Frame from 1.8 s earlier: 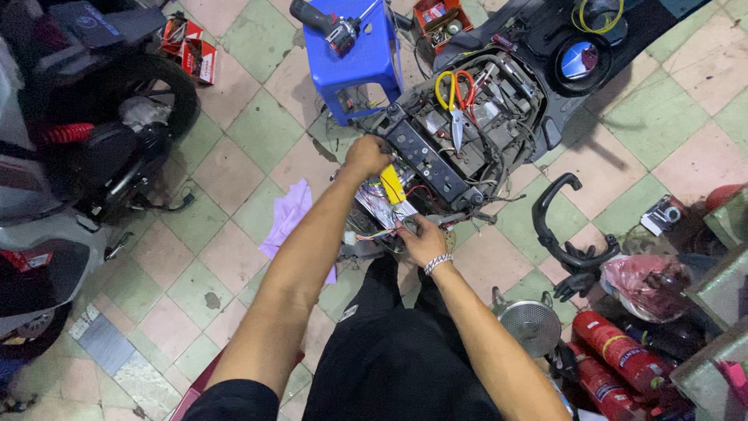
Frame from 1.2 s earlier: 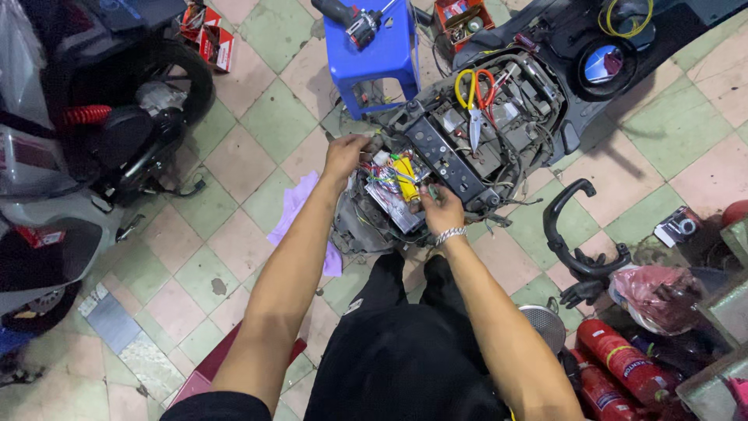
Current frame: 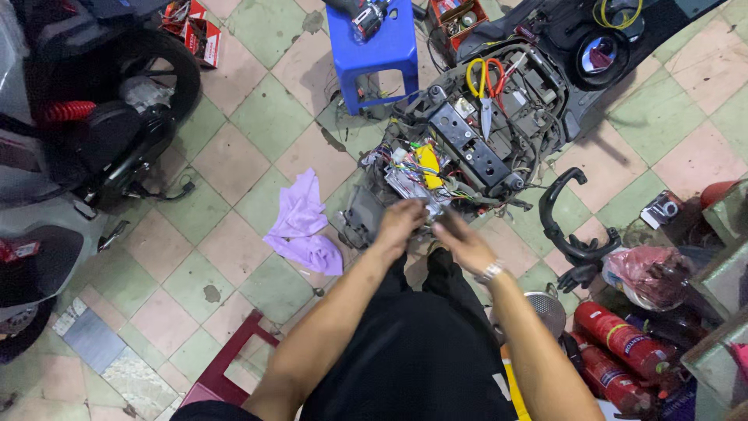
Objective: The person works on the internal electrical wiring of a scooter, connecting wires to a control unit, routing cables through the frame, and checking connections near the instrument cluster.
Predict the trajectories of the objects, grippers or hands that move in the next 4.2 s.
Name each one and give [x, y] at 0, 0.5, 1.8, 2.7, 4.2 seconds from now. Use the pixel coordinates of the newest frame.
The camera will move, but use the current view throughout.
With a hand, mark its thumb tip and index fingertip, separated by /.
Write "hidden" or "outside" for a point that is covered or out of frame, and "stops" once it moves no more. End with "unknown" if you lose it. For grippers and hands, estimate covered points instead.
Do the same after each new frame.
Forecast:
thin colored wire bundle with white connector: [431, 213] [436, 229] [513, 248] [499, 208] [531, 202]
left hand: [418, 203]/[426, 202] [422, 211]/[426, 213] [485, 211]/[484, 209] [494, 214]/[488, 210] [489, 196]/[474, 194]
right hand: [437, 230]/[446, 207] [450, 249]/[449, 253] [532, 256]/[534, 259] [506, 202]/[503, 201] [533, 191]/[528, 198]

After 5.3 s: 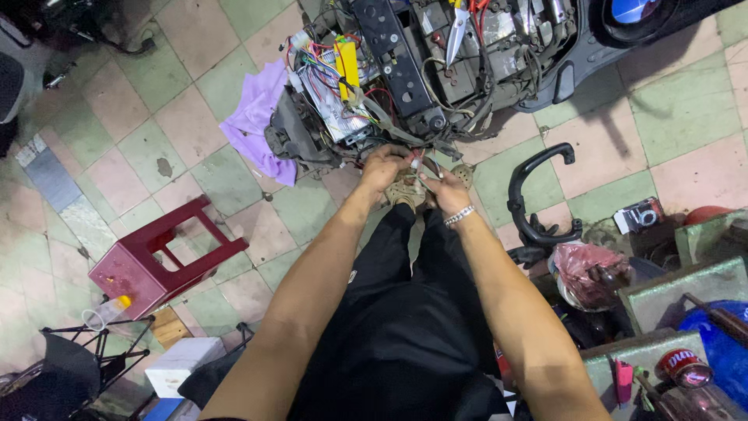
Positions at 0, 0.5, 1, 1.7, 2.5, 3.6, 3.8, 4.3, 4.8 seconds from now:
thin colored wire bundle with white connector: [430, 171] [428, 169] [425, 173] [426, 169] [437, 211] [486, 236] [557, 238] outside hidden
left hand: [410, 161]/[410, 153] [410, 170]/[410, 160] [406, 171]/[403, 163] [398, 188]/[395, 177] [394, 204]/[393, 189] [402, 155]/[406, 137] [451, 169]/[449, 151] outside outside
right hand: [423, 177]/[420, 166] [421, 166]/[420, 166] [434, 168]/[424, 171] [428, 168]/[428, 167] [454, 217]/[462, 225] [484, 234]/[486, 224] [549, 237]/[550, 226] outside outside

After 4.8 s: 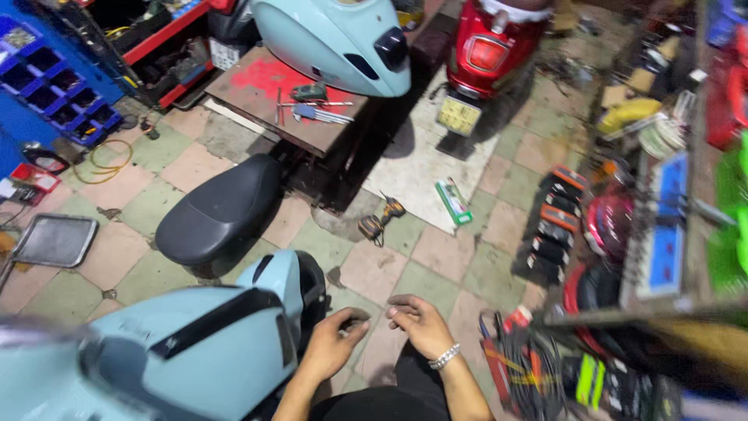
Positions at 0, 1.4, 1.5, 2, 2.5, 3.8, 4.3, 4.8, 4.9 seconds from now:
light blue scooter body panel: [333, 41] [313, 13] [313, 14] [326, 15] [334, 25] [303, 17] hidden hidden hidden
left hand: [366, 328]/[364, 320] [367, 41]/[365, 44] [364, 35]/[362, 37] [363, 28]/[358, 27] [415, 144]/[417, 150] [335, 73]/[335, 75] [370, 168]/[366, 170] [313, 311]/[309, 310] [299, 361]/[296, 359]
right hand: [393, 313]/[390, 303] [363, 28]/[361, 29] [362, 33]/[360, 33] [386, 43]/[375, 38] [393, 48]/[378, 44] [362, 65]/[351, 69] [364, 140]/[352, 146] [272, 299]/[258, 309] [241, 355]/[226, 366]

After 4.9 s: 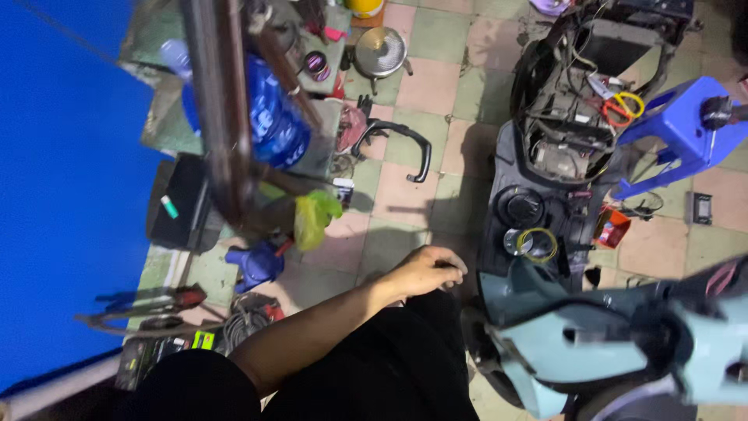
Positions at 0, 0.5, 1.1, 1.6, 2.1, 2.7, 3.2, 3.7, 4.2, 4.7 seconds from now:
thin colored wire bundle with white connector: hidden hidden hidden hidden hidden hidden [497, 5] outside outside outside
left hand: [458, 276]/[463, 275] [481, 59]/[485, 61] outside outside outside outside [492, 2]/[504, 9] outside/[498, 5] outside outside
right hand: [532, 314]/[545, 293] outside outside outside outside outside outside/[496, 3] outside outside outside

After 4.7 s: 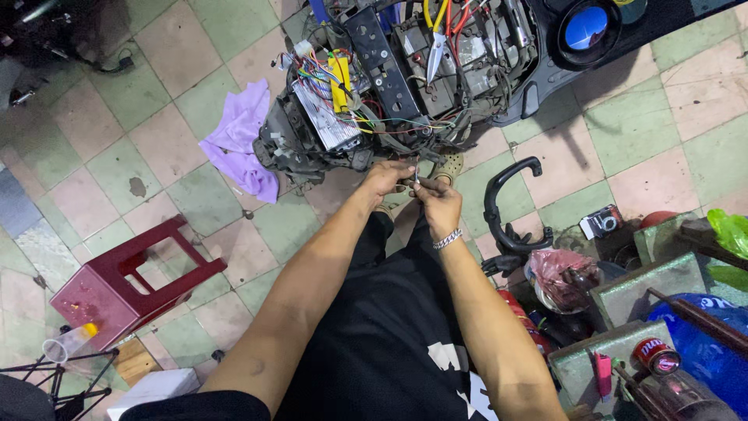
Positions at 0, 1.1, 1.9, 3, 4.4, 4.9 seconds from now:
thin colored wire bundle with white connector: [415, 182] [409, 171] [399, 167] [420, 191] [495, 197] [550, 232]
left hand: [413, 169]/[414, 170] [409, 169]/[410, 167] [349, 131]/[356, 126] [343, 132]/[348, 141] [471, 152]/[480, 153] [563, 190]/[564, 205]
right hand: [417, 186]/[418, 180] [422, 142]/[444, 98] [430, 181]/[443, 182] [497, 235]/[505, 229] [460, 257]/[459, 252] [517, 248]/[506, 236]

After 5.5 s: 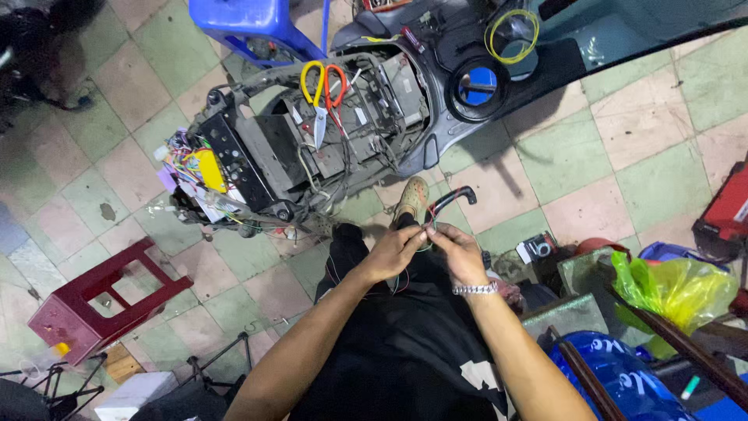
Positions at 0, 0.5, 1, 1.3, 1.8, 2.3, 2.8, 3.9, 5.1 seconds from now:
thin colored wire bundle with white connector: [423, 234] [412, 242] [401, 247] [394, 238] [405, 238] [413, 240] [414, 247] [381, 239] [306, 227]
left hand: [425, 236]/[424, 237] [408, 242]/[403, 248] [379, 237]/[376, 244] [387, 236]/[382, 239] [401, 255]/[393, 254] [399, 257]/[396, 255] [386, 245]/[381, 252] [491, 323]/[486, 308] [295, 210]/[298, 211]
right hand: [434, 233]/[430, 225] [429, 226]/[423, 220] [544, 197]/[529, 200] [458, 207]/[475, 178] [411, 218]/[412, 212] [434, 211]/[433, 213] [452, 236]/[463, 231] [391, 267]/[388, 227] [303, 249]/[309, 215]

